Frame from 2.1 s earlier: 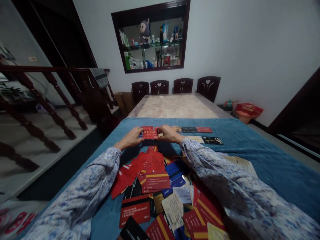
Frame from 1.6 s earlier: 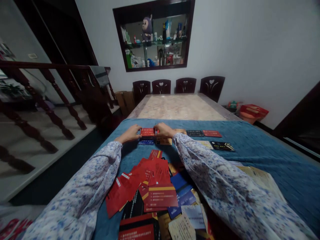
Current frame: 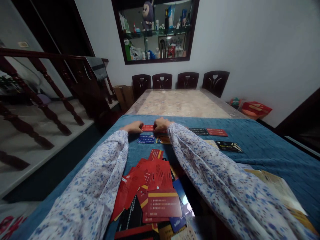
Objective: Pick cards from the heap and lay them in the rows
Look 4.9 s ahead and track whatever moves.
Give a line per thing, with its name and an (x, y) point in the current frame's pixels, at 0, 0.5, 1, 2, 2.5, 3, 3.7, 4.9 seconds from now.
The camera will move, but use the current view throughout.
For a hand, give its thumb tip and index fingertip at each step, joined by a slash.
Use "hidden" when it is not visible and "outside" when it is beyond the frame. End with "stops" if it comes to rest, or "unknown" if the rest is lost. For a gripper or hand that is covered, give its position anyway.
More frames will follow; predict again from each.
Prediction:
blue card with white text: (180, 191) (180, 191) (180, 191) (180, 191) (190, 186) (190, 182) (188, 170) (185, 163)
left hand: (141, 132)/(144, 129) (140, 130)/(143, 123) (145, 132)/(146, 130) (181, 189)/(176, 181) (185, 196)/(177, 187) (183, 186)/(176, 189) (169, 163)/(172, 165) (171, 170)/(176, 153)
right hand: (155, 132)/(155, 130) (158, 129)/(157, 124) (174, 131)/(171, 133) (197, 180)/(188, 167) (198, 187)/(189, 173) (194, 178)/(189, 174) (195, 159)/(189, 158) (197, 163)/(187, 151)

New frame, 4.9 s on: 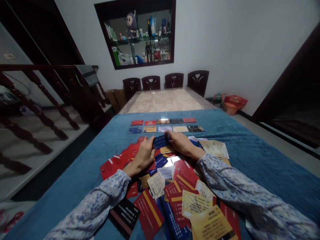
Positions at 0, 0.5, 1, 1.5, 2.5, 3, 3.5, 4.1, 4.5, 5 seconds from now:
blue card with white text: (161, 141) (160, 140) (159, 141) (156, 141) (136, 136) (132, 132) stops
left hand: (153, 149)/(156, 137) (152, 147)/(154, 135) (151, 148)/(153, 138) (149, 148)/(151, 139) (130, 141)/(133, 135) (128, 137)/(131, 131) (128, 135)/(131, 131) (129, 135)/(131, 134) stops
right hand: (171, 142)/(165, 135) (171, 144)/(163, 132) (170, 144)/(164, 136) (166, 146)/(162, 137) (145, 140)/(144, 134) (141, 136)/(142, 132) stops

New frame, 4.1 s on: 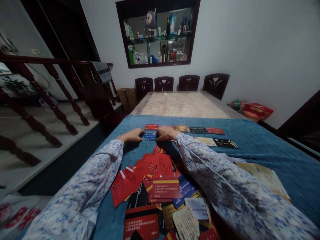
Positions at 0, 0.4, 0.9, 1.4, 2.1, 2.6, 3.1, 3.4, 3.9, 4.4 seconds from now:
left hand: (142, 140)/(144, 138) (142, 140)/(145, 138) (143, 140)/(145, 138) (142, 139)/(146, 134) (147, 138)/(151, 132) (171, 147)/(177, 139) (211, 162)/(215, 158) (230, 171)/(233, 167) (259, 174)/(256, 172) (249, 170)/(247, 168)
right hand: (157, 141)/(157, 136) (156, 141)/(157, 136) (156, 141)/(158, 136) (156, 141)/(158, 135) (167, 136)/(166, 134) (189, 141)/(187, 141) (224, 152)/(222, 153) (250, 160)/(244, 161) (272, 170)/(263, 168) (266, 171)/(260, 167)

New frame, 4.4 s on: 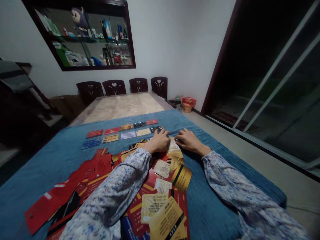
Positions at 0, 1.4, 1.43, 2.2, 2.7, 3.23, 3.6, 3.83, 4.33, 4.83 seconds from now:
black card with gold text: hidden (173, 143) (173, 143) (172, 143) (174, 137) (173, 137) (174, 135) (176, 135) (176, 131) (178, 132)
left hand: (167, 145)/(168, 144) (163, 146)/(167, 144) (164, 146)/(167, 144) (167, 146)/(166, 146) (167, 140)/(169, 140) (169, 140)/(171, 138) stops
right hand: (176, 142)/(175, 141) (171, 149)/(170, 146) (171, 148)/(171, 146) (175, 146)/(175, 147) (177, 137)/(177, 140) (175, 139)/(173, 136) (179, 136)/(175, 136) (180, 134)/(177, 133) (180, 133)/(179, 131) (181, 131)/(179, 131)

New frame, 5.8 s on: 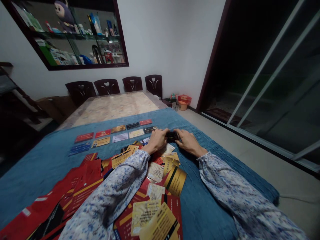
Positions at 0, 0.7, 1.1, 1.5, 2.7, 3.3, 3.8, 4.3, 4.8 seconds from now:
black card with gold text: (171, 137) (171, 135) (165, 130) (156, 127) (151, 129) stops
left hand: (165, 138)/(169, 133) (165, 140)/(166, 133) (158, 137)/(159, 130) (151, 134)/(152, 127) (146, 135)/(147, 131) (146, 134)/(149, 131) (147, 137)/(150, 138) (153, 142)/(155, 144) (150, 146)/(154, 147)
right hand: (176, 141)/(173, 132) (176, 140)/(173, 130) (170, 135)/(166, 127) (164, 131)/(160, 126) (158, 132)/(154, 129) (158, 132)/(153, 129) (161, 132)/(158, 132) (163, 139)/(162, 141) (160, 143)/(159, 143)

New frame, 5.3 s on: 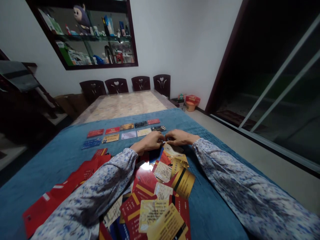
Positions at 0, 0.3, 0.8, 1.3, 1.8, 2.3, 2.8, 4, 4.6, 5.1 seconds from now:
glossy black card: hidden hidden (169, 143) (170, 145) (170, 145) (169, 141) (168, 136) (168, 134) (167, 127) (165, 126)
left hand: (160, 143)/(164, 144) (166, 148)/(170, 151) (166, 146)/(165, 148) (165, 148)/(164, 148) (166, 149)/(162, 150) (165, 142)/(164, 146) (160, 137)/(167, 137) (165, 137)/(166, 134) (164, 130)/(165, 129) (163, 130)/(163, 128)
right hand: (167, 143)/(165, 142) (174, 140)/(168, 142) (170, 143)/(169, 142) (172, 149)/(170, 144) (171, 150)/(170, 144) (173, 144)/(173, 145) (171, 138)/(174, 140) (170, 133)/(168, 131) (170, 130)/(168, 124) (170, 129)/(169, 129)

